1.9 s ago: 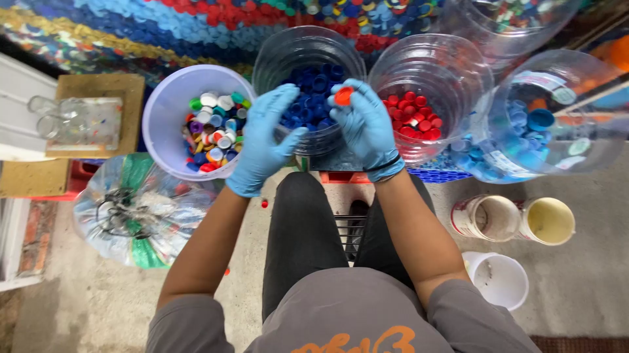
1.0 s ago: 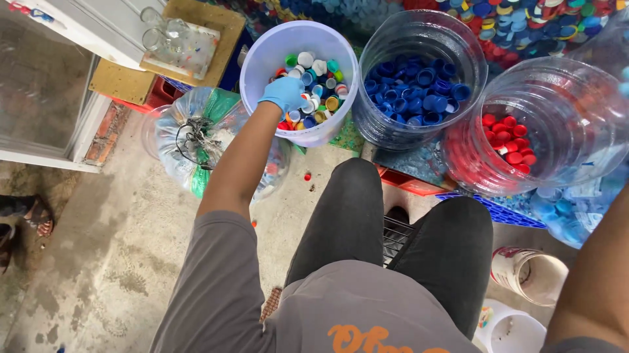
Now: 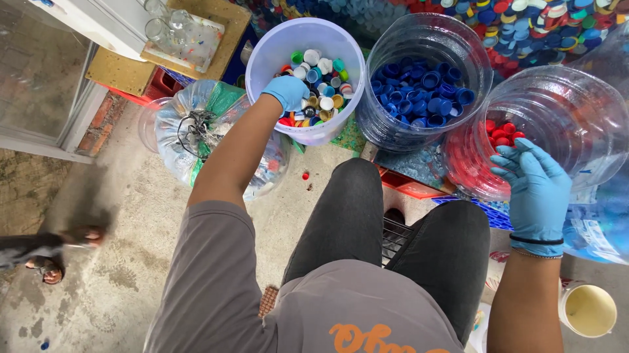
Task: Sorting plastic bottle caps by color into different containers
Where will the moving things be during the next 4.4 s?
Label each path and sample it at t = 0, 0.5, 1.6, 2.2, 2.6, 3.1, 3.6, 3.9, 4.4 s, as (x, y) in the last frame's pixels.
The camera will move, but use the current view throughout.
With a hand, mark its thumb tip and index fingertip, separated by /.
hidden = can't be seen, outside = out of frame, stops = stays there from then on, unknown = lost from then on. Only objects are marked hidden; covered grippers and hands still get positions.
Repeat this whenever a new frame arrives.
orange bottle cap: hidden hidden hidden (350, 76) (462, 125) hidden hidden hidden hidden
left hand: (300, 102)/(307, 99) (302, 99)/(309, 92) (305, 104)/(305, 102) (351, 86)/(353, 67) (455, 132)/(472, 116) (300, 78)/(303, 75) (295, 92)/(301, 91) (303, 101)/(302, 98) (316, 100)/(314, 101)
right hand: (524, 154)/(517, 140) (517, 158)/(509, 145) (510, 161)/(501, 150) (464, 152)/(456, 141) (455, 129)/(454, 120) unknown

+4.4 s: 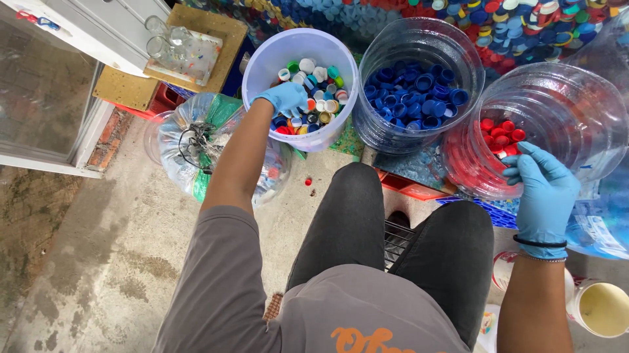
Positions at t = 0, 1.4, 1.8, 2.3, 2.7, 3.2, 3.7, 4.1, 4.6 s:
red-orange bottle cap: hidden (371, 119) (411, 118) outside hidden hidden hidden hidden hidden
left hand: (307, 108)/(306, 109) (364, 129)/(360, 117) (346, 103)/(339, 90) (281, 122)/(287, 114) (278, 121)/(274, 123) (298, 96)/(310, 89) (311, 90)/(323, 84) (317, 94)/(321, 89) (312, 89)/(317, 80)
right hand: (523, 155)/(519, 143) (379, 109)/(361, 108) (415, 114)/(408, 102) outside outside (492, 146)/(492, 126) (441, 170)/(440, 153) (442, 174)/(442, 156) (443, 178)/(443, 160)

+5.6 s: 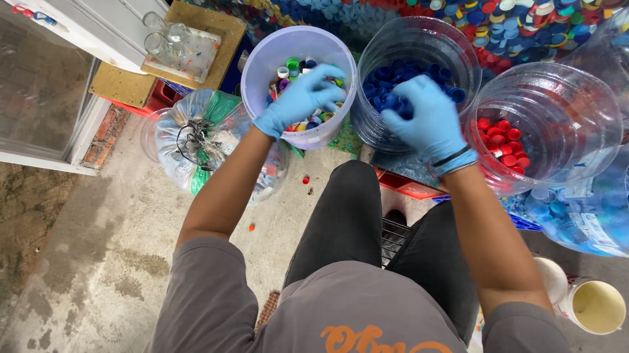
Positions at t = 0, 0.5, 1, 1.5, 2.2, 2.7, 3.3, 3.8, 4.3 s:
large dark blue bottle cap: hidden hidden hidden hidden hidden (324, 82) (371, 110) (432, 104) (432, 104)
left hand: (343, 92)/(346, 76) (308, 124)/(301, 112) (309, 119)/(306, 113) (316, 124)/(316, 109) (318, 116)/(314, 92) (348, 99)/(341, 74) (388, 126)/(391, 92) (327, 106)/(317, 102) (330, 86)/(331, 83)
right hand: (383, 113)/(392, 95) (439, 117)/(447, 104) (411, 158)/(419, 143) (411, 160)/(418, 145) (414, 163)/(420, 149) (389, 154)/(402, 131) (368, 129)/(375, 105) (432, 103)/(450, 79) (390, 129)/(398, 105)

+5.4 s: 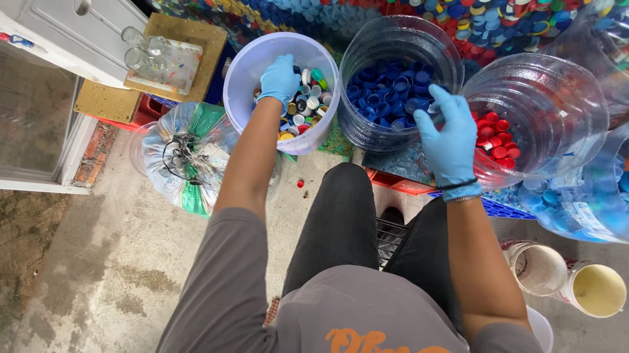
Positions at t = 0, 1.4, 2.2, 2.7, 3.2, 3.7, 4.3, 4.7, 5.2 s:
dark blue bottle cap: hidden hidden hidden (300, 88) (384, 102) hidden hidden hidden hidden
dark blue bottle cap: hidden hidden hidden hidden hidden hidden (283, 100) (351, 111) hidden
left hand: (296, 72)/(292, 64) (313, 91)/(302, 82) (264, 116)/(262, 114) (306, 97)/(304, 94) (327, 95)/(330, 91) (272, 133)/(272, 124) (286, 107)/(290, 93) (348, 114)/(360, 82) (288, 125)/(285, 117)
right hand: (419, 111)/(431, 86) (332, 127)/(334, 91) (408, 88)/(424, 58) (361, 120)/(368, 94) (373, 108)/(383, 85) (412, 105)/(414, 80) (385, 114)/(387, 91) (345, 119)/(349, 94) (408, 100)/(417, 76)

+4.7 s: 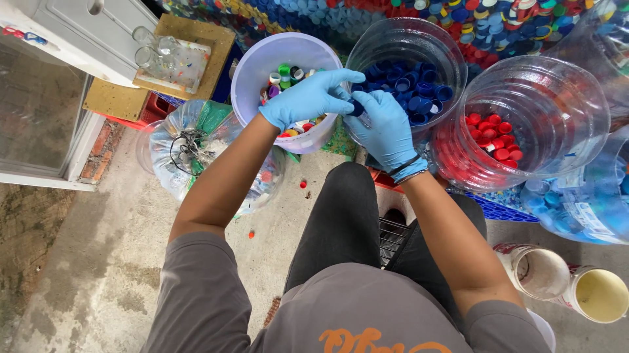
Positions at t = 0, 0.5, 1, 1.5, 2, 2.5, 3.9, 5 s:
left hand: (353, 109)/(365, 78) (292, 124)/(290, 116) (289, 114)/(292, 111) (293, 123)/(295, 116) (316, 122)/(312, 116) (305, 103)/(309, 95) (395, 127)/(403, 129) (300, 105)/(295, 101)
right hand: (349, 115)/(354, 90) (411, 97)/(421, 74) (407, 108)/(414, 84) (406, 110)/(413, 88) (406, 112)/(413, 91) (392, 116)/(398, 94) (385, 142)/(389, 114) outside

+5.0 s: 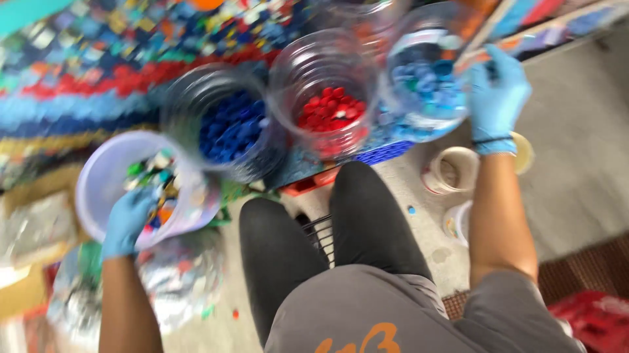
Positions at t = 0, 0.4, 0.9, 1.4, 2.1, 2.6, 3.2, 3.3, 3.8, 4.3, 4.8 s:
teal bottle cap: hidden hidden hidden hidden (156, 204) (214, 183) (293, 134) (338, 107) hidden hidden hidden
teal bottle cap: (170, 152) (170, 152) (170, 152) (170, 152) (170, 152) (172, 151) (165, 169) (163, 172) (155, 193) (156, 201) (146, 230)
left hand: (158, 194)/(156, 191) (142, 191)/(145, 187) (163, 180)/(165, 175) (167, 181)/(171, 173) (173, 207)/(165, 185) (176, 150)/(169, 153) (173, 159)/(167, 160) (165, 160)/(160, 162) (164, 192)/(156, 190) (172, 204)/(152, 194) (157, 234)/(127, 211)
right hand: (482, 70)/(488, 49) (392, 101)/(389, 85) (300, 148)/(292, 138) (283, 162)/(274, 151) (173, 219)/(150, 197) (211, 194)/(197, 170) (288, 145)/(282, 119) (333, 118)/(334, 92) (465, 71)/(487, 44) (245, 188)/(234, 165) (156, 242)/(131, 223)

